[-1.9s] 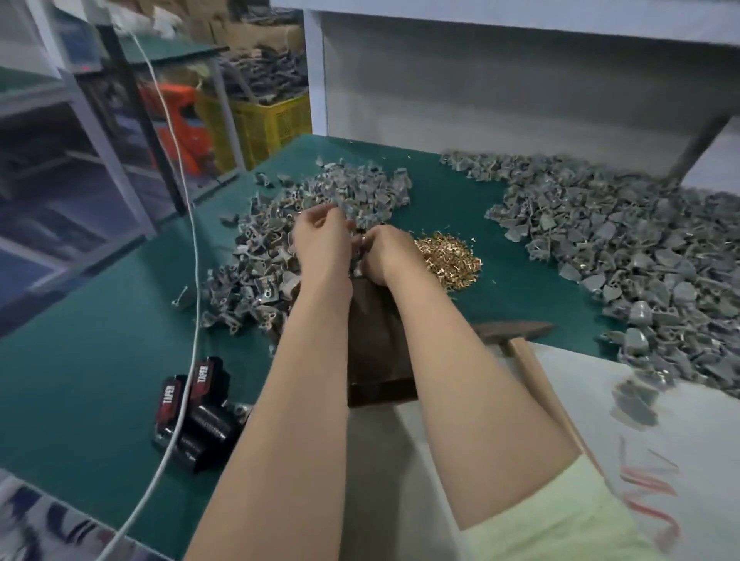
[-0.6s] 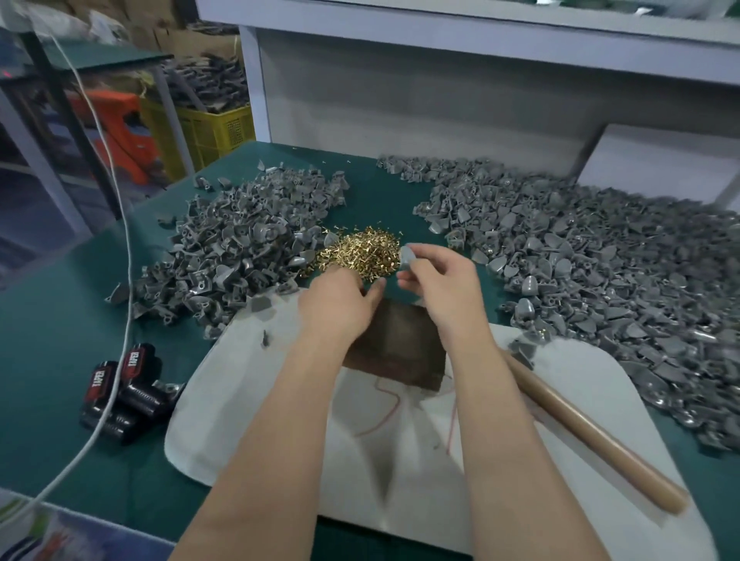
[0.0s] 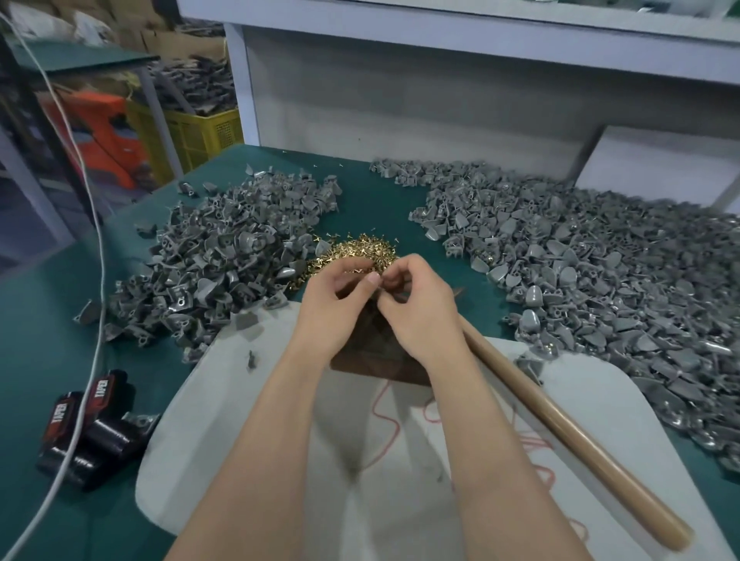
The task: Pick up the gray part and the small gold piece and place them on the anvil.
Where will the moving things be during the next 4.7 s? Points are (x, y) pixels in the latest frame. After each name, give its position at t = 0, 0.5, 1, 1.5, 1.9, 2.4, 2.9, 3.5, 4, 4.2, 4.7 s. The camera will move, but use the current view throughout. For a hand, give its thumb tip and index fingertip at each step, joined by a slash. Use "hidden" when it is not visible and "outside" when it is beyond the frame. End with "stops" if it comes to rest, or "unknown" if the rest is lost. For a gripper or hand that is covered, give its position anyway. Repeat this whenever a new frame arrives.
small gray plastic part: (379, 281) (377, 292) (381, 303) (382, 301) (380, 304) (378, 297) (383, 301) (394, 307) stops
left hand: (375, 275)/(378, 265) (366, 289)/(372, 286) (375, 299)/(380, 296) (375, 294)/(381, 293) (373, 300)/(377, 295) (375, 294)/(377, 295) (369, 305)/(376, 307) (387, 302)/(386, 304) (385, 299)/(389, 304) stops
right hand: (377, 288)/(382, 279) (392, 284)/(382, 277) (375, 278)/(376, 273) (390, 266)/(385, 266) (378, 282)/(375, 284) (380, 289)/(376, 291) (387, 291)/(383, 299) (400, 296)/(391, 296) (399, 293)/(393, 297) (399, 297)/(396, 300) (403, 297)/(396, 302)

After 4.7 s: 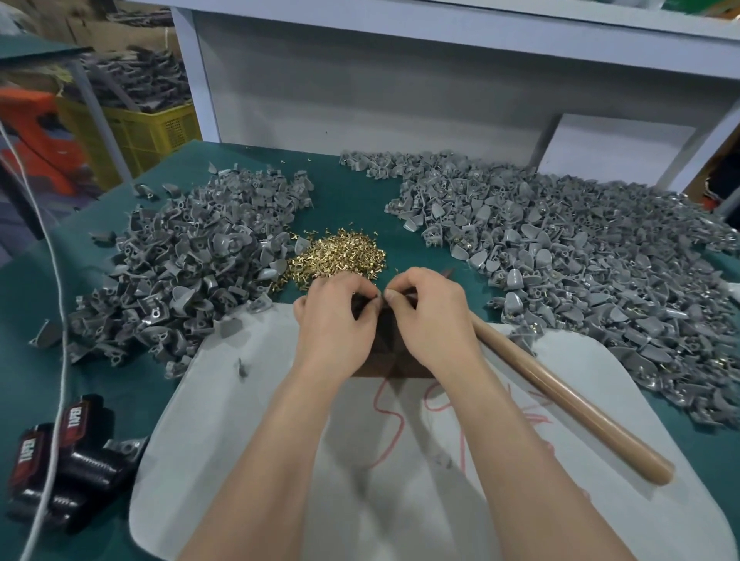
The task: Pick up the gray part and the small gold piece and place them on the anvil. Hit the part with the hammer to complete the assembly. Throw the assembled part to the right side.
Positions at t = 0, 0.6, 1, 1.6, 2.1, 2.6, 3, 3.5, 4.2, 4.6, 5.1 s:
wooden-handled hammer: (548, 383) (548, 383) (548, 383) (608, 429) (486, 290) (496, 273) (447, 311) (476, 275) (572, 457) stops
left hand: (376, 296)/(384, 299) (375, 294)/(383, 297) (375, 293)/(383, 297) (383, 303)/(386, 308) (385, 301)/(381, 304) (385, 301)/(383, 308) (382, 301)/(383, 306) (385, 299)/(385, 303) (385, 274)/(388, 264) (212, 276)/(203, 252) (318, 247)/(327, 236)
right hand: (393, 289)/(387, 294) (391, 284)/(383, 290) (389, 284)/(386, 288) (470, 314)/(478, 316) (468, 287)/(468, 241) (478, 272)/(467, 218) (449, 295)/(430, 254) (466, 269)/(460, 246) (396, 261)/(393, 269) (289, 279)/(281, 256) (331, 254)/(328, 244)

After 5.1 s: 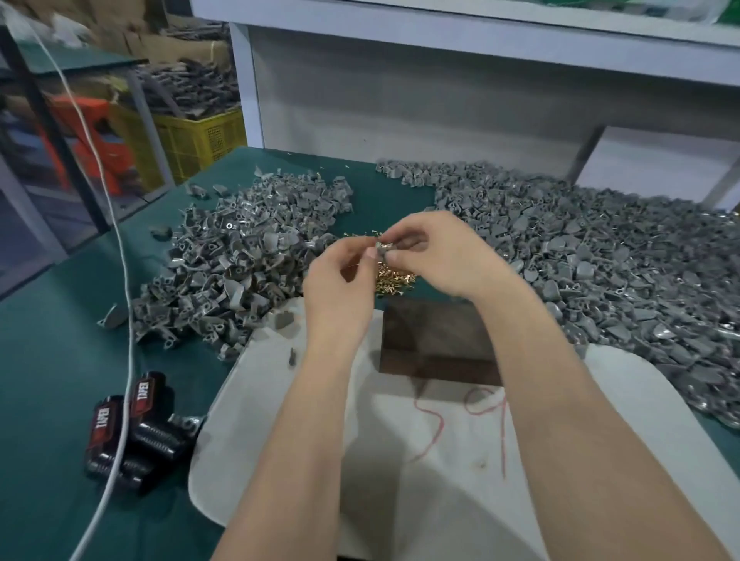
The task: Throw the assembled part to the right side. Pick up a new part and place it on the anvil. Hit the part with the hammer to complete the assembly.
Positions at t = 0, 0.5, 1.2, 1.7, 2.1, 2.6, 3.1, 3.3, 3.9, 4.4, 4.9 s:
wooden-handled hammer: (645, 460) (645, 460) (645, 460) (645, 460) (645, 460) (645, 460) (645, 460) (645, 460) (645, 460) (517, 323) (552, 285)
small gray plastic part: (383, 249) (371, 251) (402, 268) (442, 312) (439, 313) (435, 311) (436, 312) (436, 311) (436, 313) (444, 311) (440, 309)
left hand: (368, 248)/(377, 239) (358, 252)/(361, 257) (392, 267)/(395, 267) (435, 301)/(439, 303) (437, 304)/(435, 304) (431, 302)/(432, 304) (433, 302)/(431, 306) (432, 301)/(430, 305) (429, 305)/(429, 307) stops
right hand: (380, 256)/(376, 246) (400, 291)/(404, 282) (409, 281)/(410, 279) (464, 279)/(455, 276) (439, 300)/(439, 304) (438, 301)/(437, 305) (441, 301)/(443, 307) (441, 301)/(444, 309) (443, 298)/(440, 308) (513, 329)/(515, 334) (526, 283)/(532, 277)

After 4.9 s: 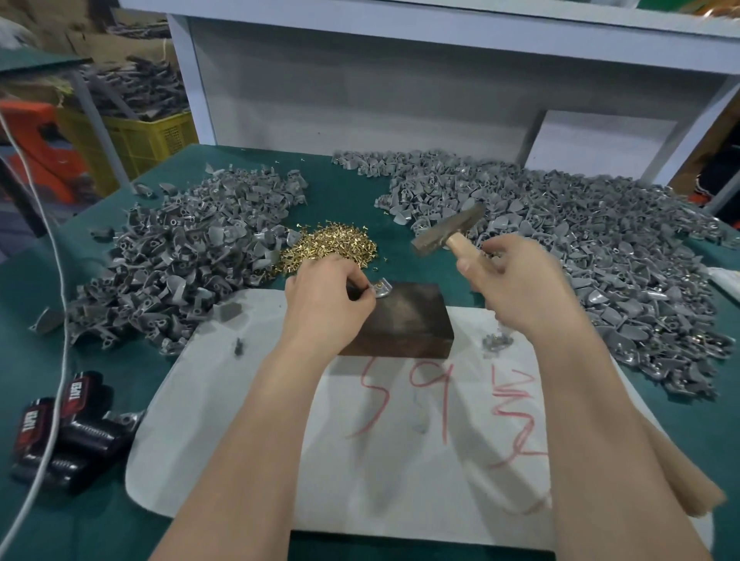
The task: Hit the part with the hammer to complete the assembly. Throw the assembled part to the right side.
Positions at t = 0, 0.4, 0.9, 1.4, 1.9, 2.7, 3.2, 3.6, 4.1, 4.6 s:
wooden-handled hammer: (467, 252) (457, 225) (429, 258) (419, 273) (444, 281) (495, 366) stops
small gray plastic part: hidden hidden hidden hidden hidden hidden hidden hidden (320, 240) (302, 233)
left hand: (372, 285)/(370, 292) (369, 286)/(368, 294) (368, 286)/(364, 291) (366, 287)/(367, 291) (369, 278)/(370, 284) (323, 232)/(323, 220) (181, 257)/(170, 232) (201, 245)/(191, 227) (309, 238)/(315, 230) (296, 237)/(292, 232)
right hand: (460, 257)/(468, 252) (446, 237)/(439, 194) (426, 263)/(412, 228) (414, 283)/(398, 266) (445, 274)/(458, 299) (440, 250)/(467, 205) (239, 286)/(235, 281) (259, 262)/(257, 254) (379, 245)/(372, 235) (344, 270)/(352, 260)

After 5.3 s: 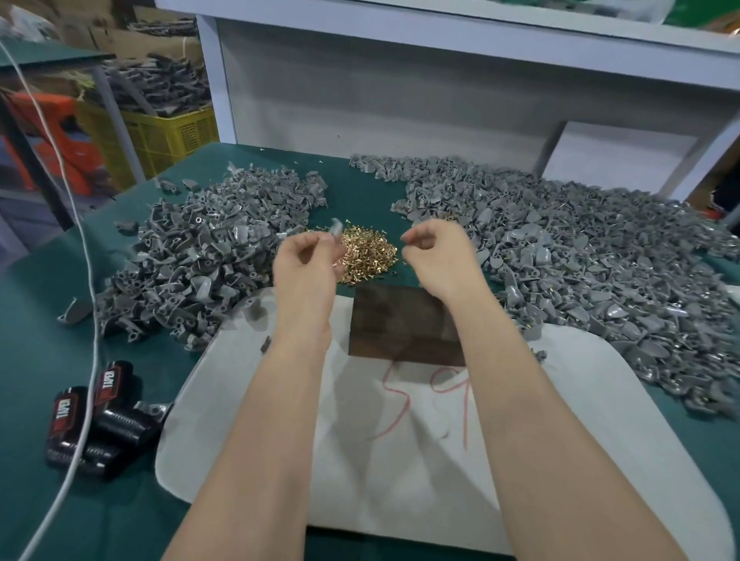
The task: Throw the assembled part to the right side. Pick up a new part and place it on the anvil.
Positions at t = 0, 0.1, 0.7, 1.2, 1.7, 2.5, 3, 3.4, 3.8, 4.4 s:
small gray plastic part: (335, 229) (302, 228) (308, 232) (318, 230) (336, 233) (414, 293) (413, 296) (408, 296) (408, 295) hidden
left hand: (325, 235)/(327, 235) (298, 236)/(296, 236) (302, 243)/(302, 240) (315, 239)/(312, 236) (328, 239)/(329, 236) (404, 286)/(403, 286) stops
right hand: (404, 247)/(395, 241) (385, 257)/(384, 256) (357, 270)/(360, 261) (357, 278)/(363, 260) (372, 264)/(375, 255) (443, 269)/(437, 264) (416, 273)/(414, 274) (411, 288)/(407, 290) (414, 281)/(408, 288) (413, 277)/(408, 283)

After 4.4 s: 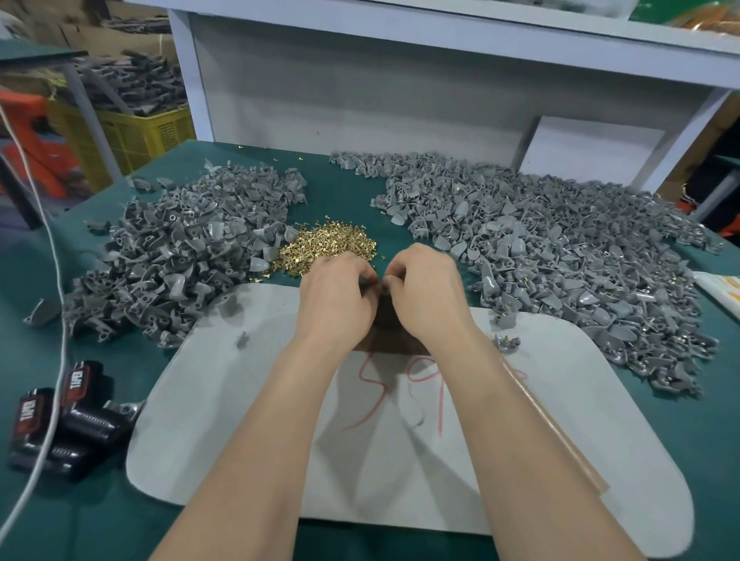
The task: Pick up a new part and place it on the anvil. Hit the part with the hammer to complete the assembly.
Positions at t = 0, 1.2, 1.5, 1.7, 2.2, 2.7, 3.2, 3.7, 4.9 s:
wooden-handled hammer: (531, 399) (531, 399) (531, 399) (531, 399) (445, 288) (443, 291) (564, 440) (564, 440) (454, 250)
right hand: (389, 269)/(385, 275) (388, 276)/(384, 281) (388, 274)/(383, 281) (385, 272)/(380, 280) (455, 301)/(457, 313) (451, 299)/(451, 306) (388, 273)/(387, 276) (389, 271)/(388, 277) (452, 253)/(452, 241)

